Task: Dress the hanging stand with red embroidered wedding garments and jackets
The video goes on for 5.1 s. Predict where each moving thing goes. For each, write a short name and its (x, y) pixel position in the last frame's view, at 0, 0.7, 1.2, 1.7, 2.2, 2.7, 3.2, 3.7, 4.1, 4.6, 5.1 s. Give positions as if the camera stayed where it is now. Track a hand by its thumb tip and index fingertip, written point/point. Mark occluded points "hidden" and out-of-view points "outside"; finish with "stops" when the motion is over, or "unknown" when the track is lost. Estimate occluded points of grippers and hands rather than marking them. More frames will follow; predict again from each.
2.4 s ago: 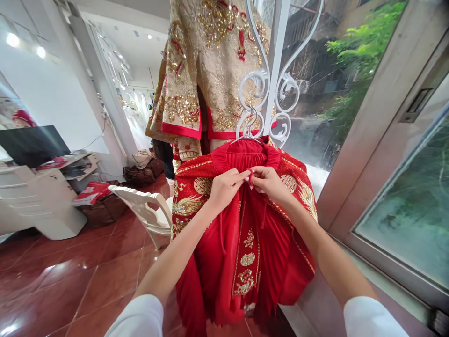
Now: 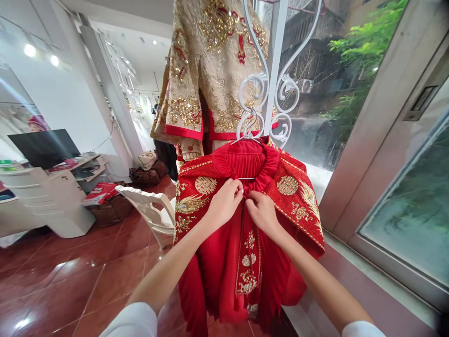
left hand: (241, 191)/(243, 193) (247, 177)/(232, 172) (234, 179)/(230, 181) (268, 203)/(267, 202) (238, 185)/(231, 197) (224, 168)/(207, 180) (217, 172)/(223, 173) (234, 163)/(233, 165) (247, 162)/(259, 162) (248, 174)/(248, 173) (244, 163)/(249, 169)
right hand: (247, 199)/(248, 205) (264, 184)/(269, 194) (252, 198)/(255, 209) (256, 195)/(248, 196) (272, 185)/(261, 184) (291, 159)/(284, 167) (271, 173)/(266, 173) (269, 168)/(263, 169) (246, 168)/(239, 167) (252, 163)/(252, 160) (264, 157)/(263, 155)

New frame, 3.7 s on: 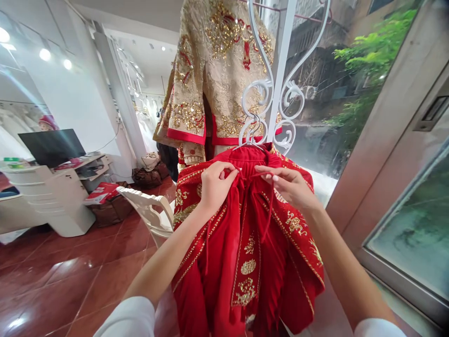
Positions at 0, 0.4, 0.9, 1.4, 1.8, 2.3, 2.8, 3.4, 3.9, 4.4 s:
left hand: (236, 170)/(235, 172) (250, 170)/(262, 171) (250, 181)/(250, 181) (246, 171)/(251, 177) (248, 174)/(246, 185) (247, 170)/(247, 182) (250, 178)/(248, 184) (240, 174)/(246, 168) (240, 169)/(245, 173) (234, 175)/(237, 176)
right hand: (272, 177)/(266, 178) (248, 176)/(241, 174) (254, 171)/(254, 167) (267, 165)/(267, 164) (253, 171)/(256, 170) (265, 163)/(265, 164) (251, 176)/(248, 174) (250, 183)/(243, 180) (254, 182)/(251, 181) (259, 187)/(260, 189)

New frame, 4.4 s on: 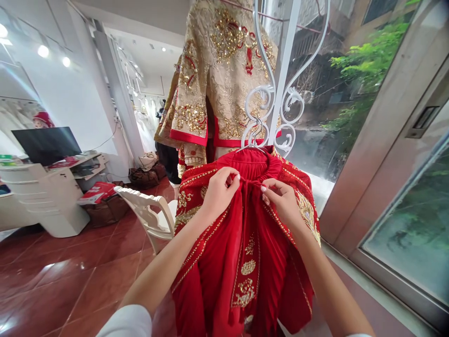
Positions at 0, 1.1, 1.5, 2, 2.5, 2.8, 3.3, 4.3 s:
red embroidered pleated skirt: (247, 241) (246, 237) (246, 236) (245, 233) (246, 232) (247, 235) (248, 237) (250, 231)
left hand: (237, 176)/(240, 177) (236, 172)/(236, 171) (236, 172)/(236, 171) (232, 175)/(231, 173) (247, 182)/(249, 183) (241, 184)/(246, 177) (245, 183)/(242, 190) (191, 260)/(193, 267)
right hand: (261, 188)/(262, 190) (270, 188)/(273, 198) (273, 194)/(273, 207) (285, 199)/(279, 201) (262, 212)/(256, 213) (255, 203)/(265, 196) (290, 179)/(287, 192) (308, 248)/(309, 249)

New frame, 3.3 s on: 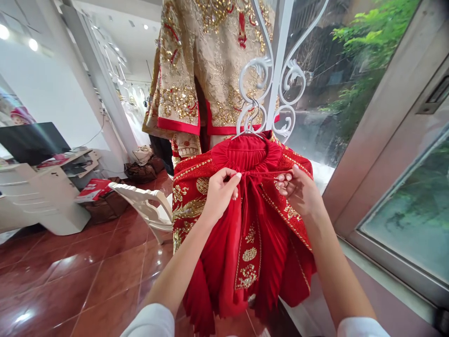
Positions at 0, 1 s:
left hand: (242, 173)/(239, 181) (190, 254)/(193, 261)
right hand: (292, 166)/(288, 181) (309, 235)/(310, 235)

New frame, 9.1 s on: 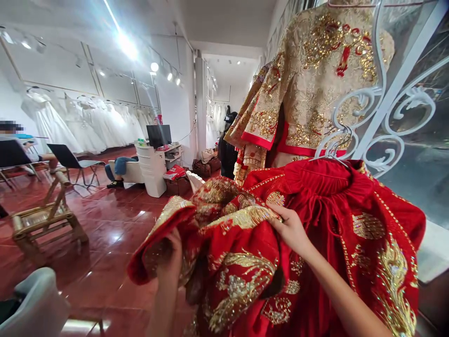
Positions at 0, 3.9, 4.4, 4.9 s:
red embroidered pleated skirt: (333, 257) (333, 257) (333, 257) (337, 245)
red jacket with gold phoenix embroidery: (221, 248) (255, 222) (252, 221) (249, 220)
right hand: (269, 219)/(258, 211) (373, 178)/(370, 186) (376, 185)/(381, 200) (396, 157)/(403, 174)

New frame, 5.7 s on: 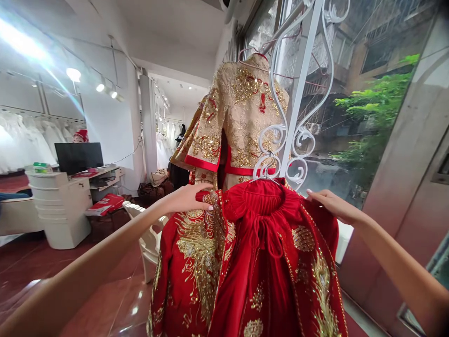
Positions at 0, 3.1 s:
red jacket with gold phoenix embroidery: (191, 262) (186, 288)
left hand: (214, 207)/(214, 191) (190, 224)/(181, 238)
right hand: (304, 191)/(312, 208) (240, 208)/(238, 207)

